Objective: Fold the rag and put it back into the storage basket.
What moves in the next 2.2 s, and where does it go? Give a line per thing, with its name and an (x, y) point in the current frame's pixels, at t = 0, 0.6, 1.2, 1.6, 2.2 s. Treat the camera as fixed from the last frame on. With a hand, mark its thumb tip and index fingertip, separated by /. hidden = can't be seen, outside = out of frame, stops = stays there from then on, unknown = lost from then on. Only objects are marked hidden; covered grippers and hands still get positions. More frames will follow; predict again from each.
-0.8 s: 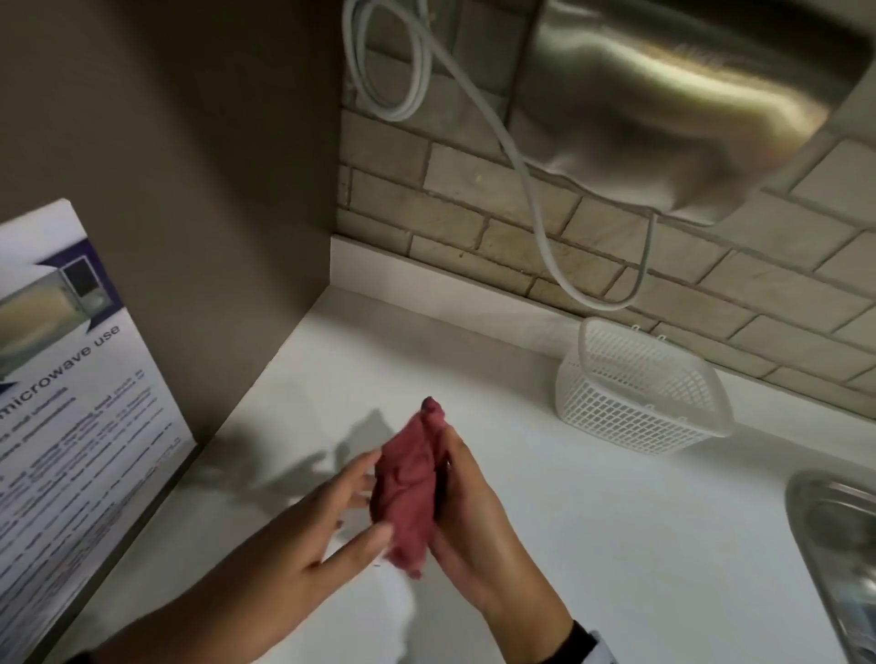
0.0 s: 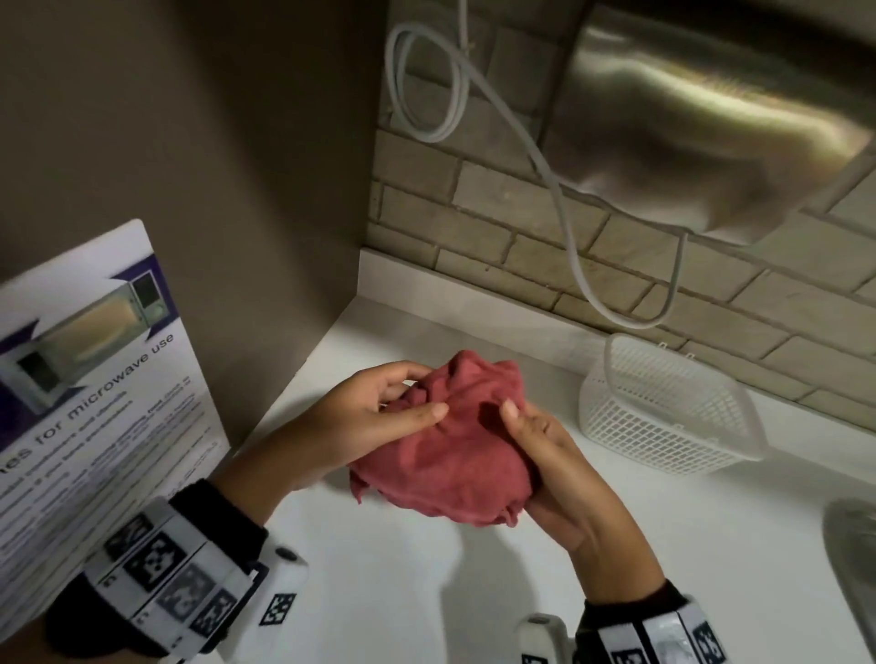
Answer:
red cloth rag: (449, 445) (459, 432) (448, 409) (439, 427) (438, 431)
left hand: (452, 407)/(451, 379) (385, 378)/(453, 436) (417, 377)/(426, 372) (402, 376)/(384, 327) (400, 362)/(392, 371)
right hand: (495, 403)/(458, 394) (513, 408)/(483, 397) (509, 408)/(502, 394) (501, 430)/(523, 365) (511, 391)/(506, 399)

